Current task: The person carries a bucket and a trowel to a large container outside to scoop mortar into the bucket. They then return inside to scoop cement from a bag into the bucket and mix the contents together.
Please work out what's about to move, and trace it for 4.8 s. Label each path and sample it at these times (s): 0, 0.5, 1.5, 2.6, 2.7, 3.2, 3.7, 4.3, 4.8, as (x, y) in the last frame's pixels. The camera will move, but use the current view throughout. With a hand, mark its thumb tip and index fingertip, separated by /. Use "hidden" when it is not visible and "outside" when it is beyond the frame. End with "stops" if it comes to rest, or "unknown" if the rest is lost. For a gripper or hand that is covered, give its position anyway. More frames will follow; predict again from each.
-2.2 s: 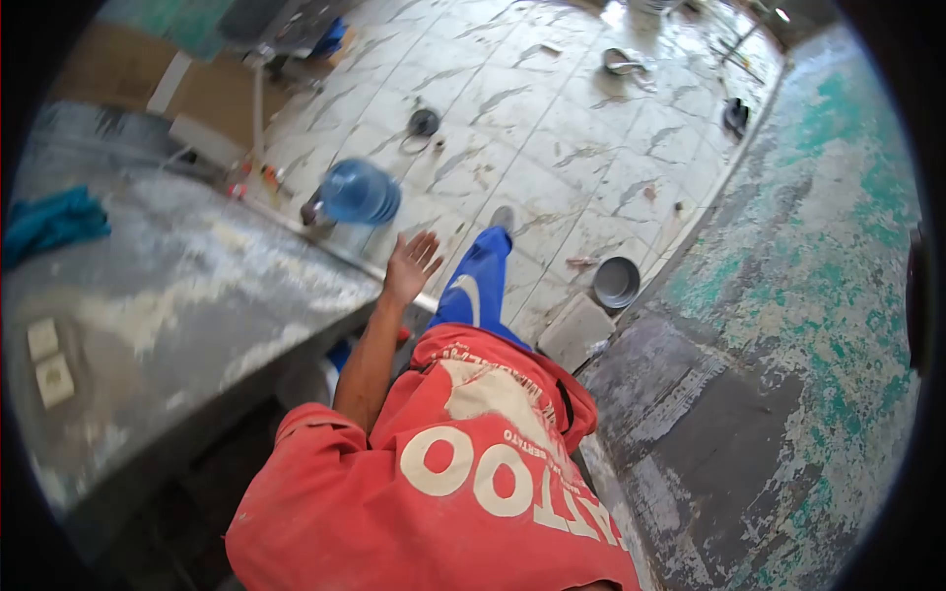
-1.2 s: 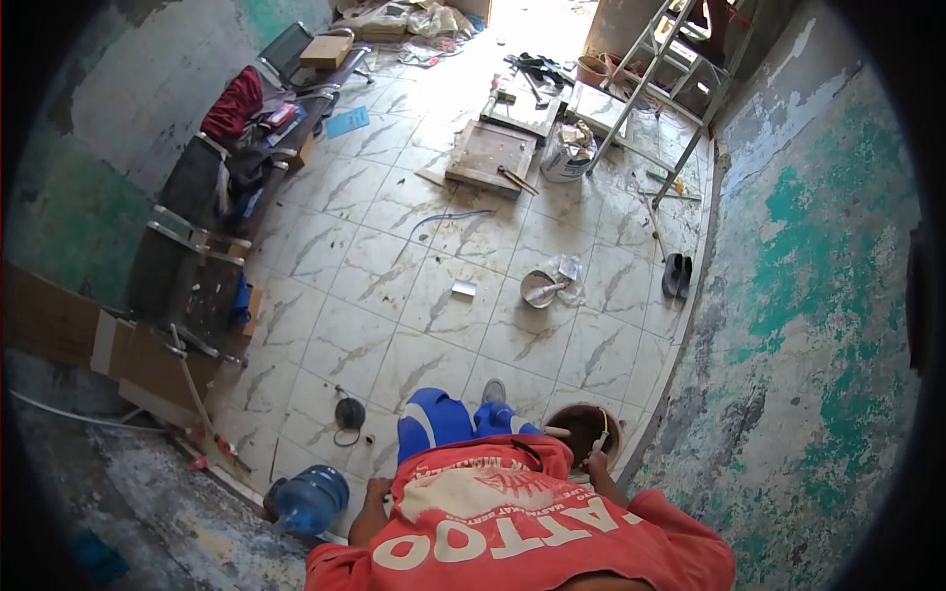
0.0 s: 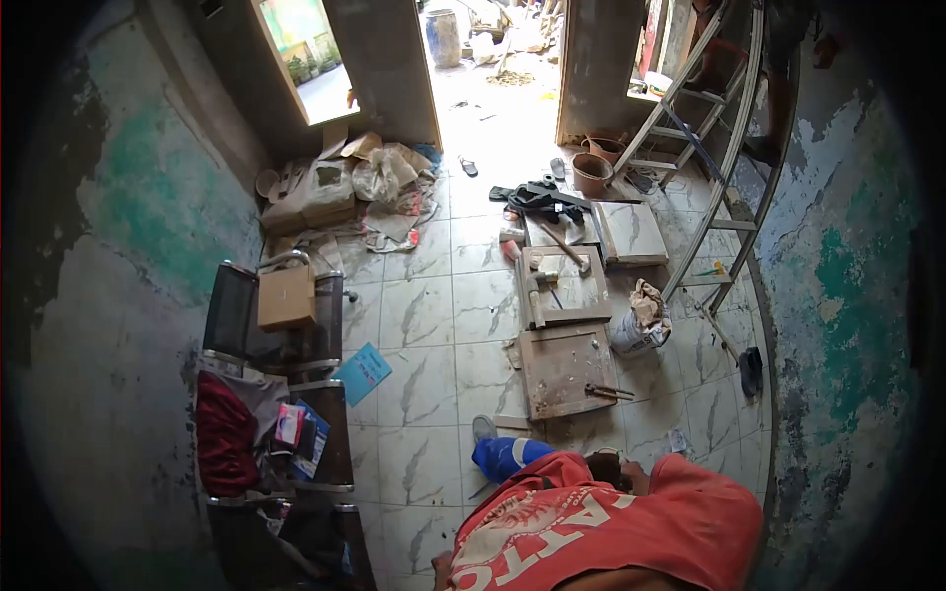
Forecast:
orange bucket with green handle grip: (608, 467) (554, 329) (515, 220) (530, 53) (531, 49) (525, 30) (520, 21) (491, 11) (469, 3)
wooden-handled trowel: (613, 429) (533, 334) hidden (525, 53) (525, 49) (521, 31) (515, 24) (487, 14) (466, 6)
left hand: (445, 525)/(439, 524) (373, 389)/(372, 388) (394, 187)/(392, 192) (453, 85)/(451, 89) (454, 91)/(452, 95) (461, 95)/(461, 98) (464, 43)/(462, 46) (459, 65)/(461, 67) (442, 34)/(441, 35)
right hand: (619, 453)/(622, 464) (573, 327)/(578, 346) (531, 218)/(528, 232) (544, 49)/(541, 51) (544, 45)/(542, 48) (538, 21)/(536, 24) (530, 9)/(530, 12) (498, 2)/(498, 4) outside

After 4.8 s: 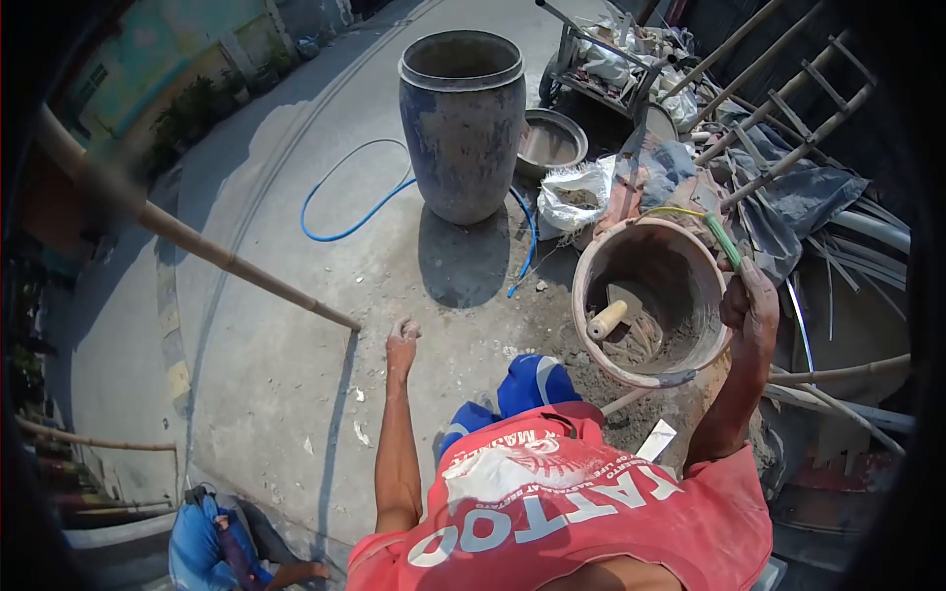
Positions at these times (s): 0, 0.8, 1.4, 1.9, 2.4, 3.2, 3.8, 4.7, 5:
orange bucket with green handle grip: (652, 301) (503, 22) (454, 11) (443, 10) (435, 6) (446, 30) (463, 79) (466, 96) (468, 96)
wooden-handled trowel: (615, 310) (505, 76) (375, 16) (339, 67) (374, 29) (379, 29) (337, 163) (359, 174) (363, 171)
left hand: (414, 338)/(410, 330) (489, 91)/(492, 77) (355, 28)/(349, 21) (355, 73)/(346, 80) (400, 31)/(388, 38) (401, 36)/(392, 40) (356, 162)/(347, 170) (377, 173)/(366, 182) (381, 170)/(370, 179)
right hand: (749, 263)/(727, 265) outside outside outside outside (469, 4)/outside (465, 60)/(467, 57) (466, 84)/(464, 85) (469, 91)/(467, 87)

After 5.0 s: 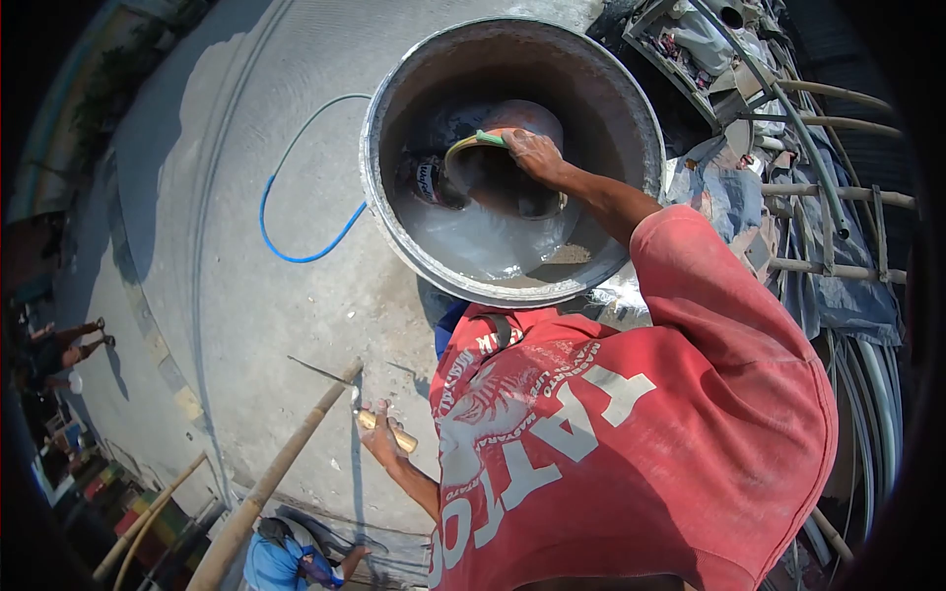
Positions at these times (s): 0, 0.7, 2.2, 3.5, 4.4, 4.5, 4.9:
orange bucket with green handle grip: (510, 163) (523, 187) (490, 190) (675, 84) (709, 19) (702, 25) (611, 80)
wooden-handled trowel: (355, 399) (364, 379) (417, 412) (445, 195) (488, 219) (491, 221) (498, 225)
left hand: (382, 402)/(368, 405) (404, 399)/(396, 402) (434, 421)/(432, 424) (440, 250)/(413, 230) (479, 235)/(475, 237) (480, 229)/(477, 231) (472, 212)/(469, 214)
right hand: (512, 147)/(508, 136) (524, 144)/(513, 124) (524, 129)/(530, 115) (813, 144)/(835, 142) (784, 12)/(804, 10) (784, 16)/(802, 10) (771, 59)/(782, 38)

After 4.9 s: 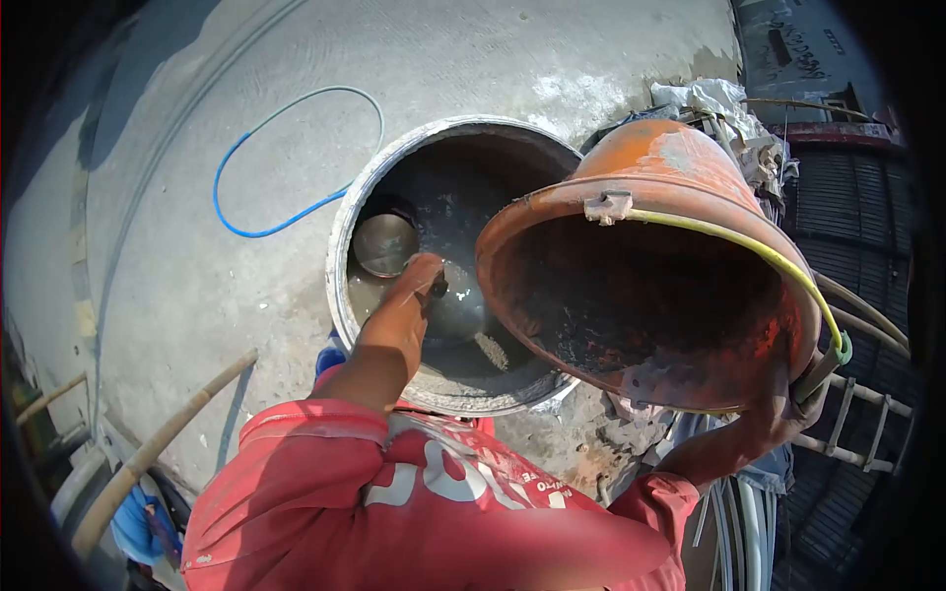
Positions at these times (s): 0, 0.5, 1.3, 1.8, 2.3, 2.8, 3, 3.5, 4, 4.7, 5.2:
orange bucket with green handle grip: (650, 281) (666, 306) (483, 299) (500, 274) (482, 283) (509, 274) (515, 275) (506, 294) (506, 294) (491, 291) (481, 300)
wooden-handled trowel: (451, 295) (421, 220) (246, 365) (302, 434) (309, 425) (306, 421) (305, 415) (302, 420) (303, 414) (313, 419) (309, 413)
left hand: (432, 273)/(429, 275) (406, 231)/(395, 245) (253, 377)/(255, 385) (285, 471)/(291, 476) (316, 431)/(317, 437) (315, 426)/(317, 434) (312, 419)/(313, 429) (310, 424)/(312, 433) (312, 419)/(312, 429) (323, 426)/(323, 434) (316, 417)/(317, 426)
right hand: (780, 342)/(799, 331) (800, 350)/(813, 327) (515, 245)/(504, 220) (488, 253)/(482, 246) (498, 245)/(503, 229) (522, 273)/(539, 267) (530, 267)/(546, 254) (515, 264)/(529, 258) (504, 259)/(517, 258) (430, 256)/(443, 256) (465, 247)/(478, 251)

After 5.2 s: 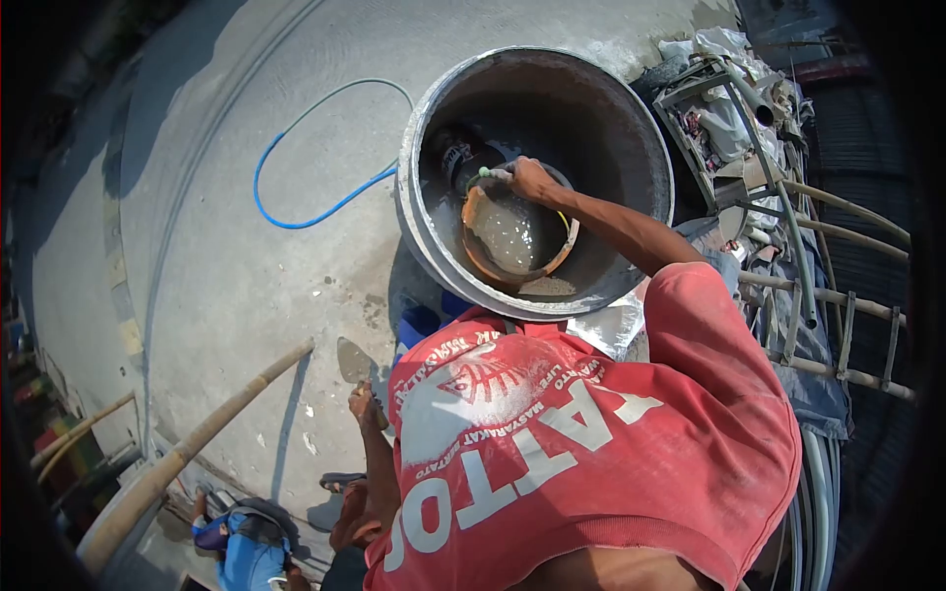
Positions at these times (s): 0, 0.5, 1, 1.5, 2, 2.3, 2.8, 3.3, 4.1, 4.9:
orange bucket with green handle grip: (517, 225) (554, 201) (562, 197) (632, 191) (607, 199) (607, 204) (627, 190) (632, 184) (614, 381) (356, 560)
wooden-handled trowel: (359, 375) (354, 369) (314, 346) (416, 173) (475, 121) (517, 130) (503, 129) (448, 169) (390, 443) (539, 483)
left hand: (366, 379)/(368, 389) (362, 374)/(363, 384) (338, 358)/(340, 366) (455, 207)/(448, 208) (520, 164)/(502, 165) (555, 169)/(537, 165) (536, 170)/(520, 168) (489, 202)/(476, 203) (400, 434)/(391, 433) (528, 483)/(530, 478)
right hand: (493, 174)/(507, 181) (588, 162)/(593, 184) (678, 128)/(660, 142) (767, 141)/(730, 142) (718, 171)/(690, 169) (712, 192)/(686, 189) (717, 195)/(690, 192) (760, 151)/(721, 146) unknown

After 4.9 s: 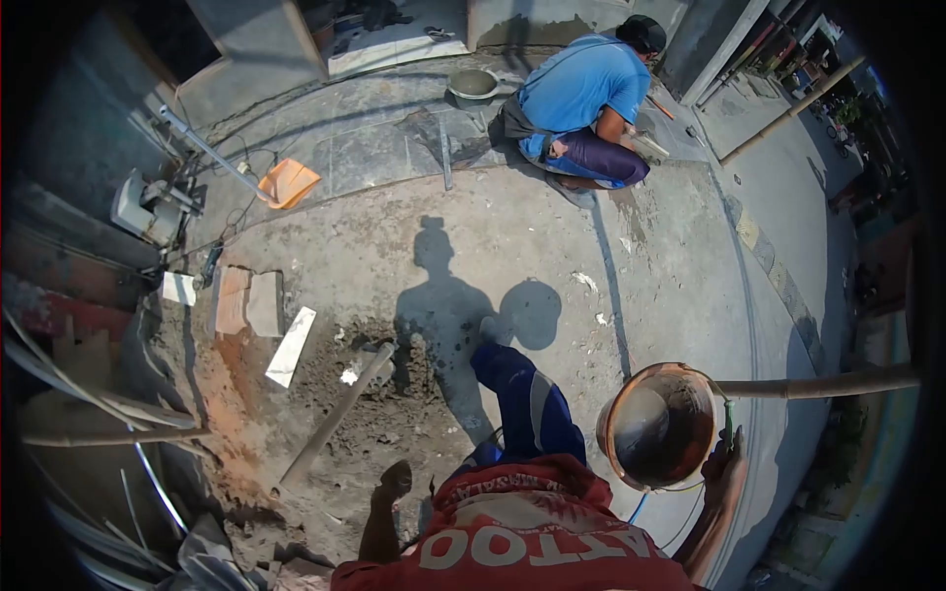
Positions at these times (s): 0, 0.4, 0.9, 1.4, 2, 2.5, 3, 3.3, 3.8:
orange bucket with green handle grip: (659, 427) (534, 217) (430, 79) (405, 17) outside outside outside outside outside
wooden-handled trowel: (393, 483) (338, 393) (283, 268) (255, 167) hidden hidden outside outside outside
left hand: (405, 477)/(405, 477) (379, 414)/(380, 420) (335, 326)/(338, 339) (254, 173)/(251, 180) (291, 59)/(284, 66) (335, 10)/(327, 15) outside outside outside
right hand: (741, 434)/(722, 432) (573, 202)/(565, 219) (466, 52)/(460, 64) outside outside outside outside outside outside

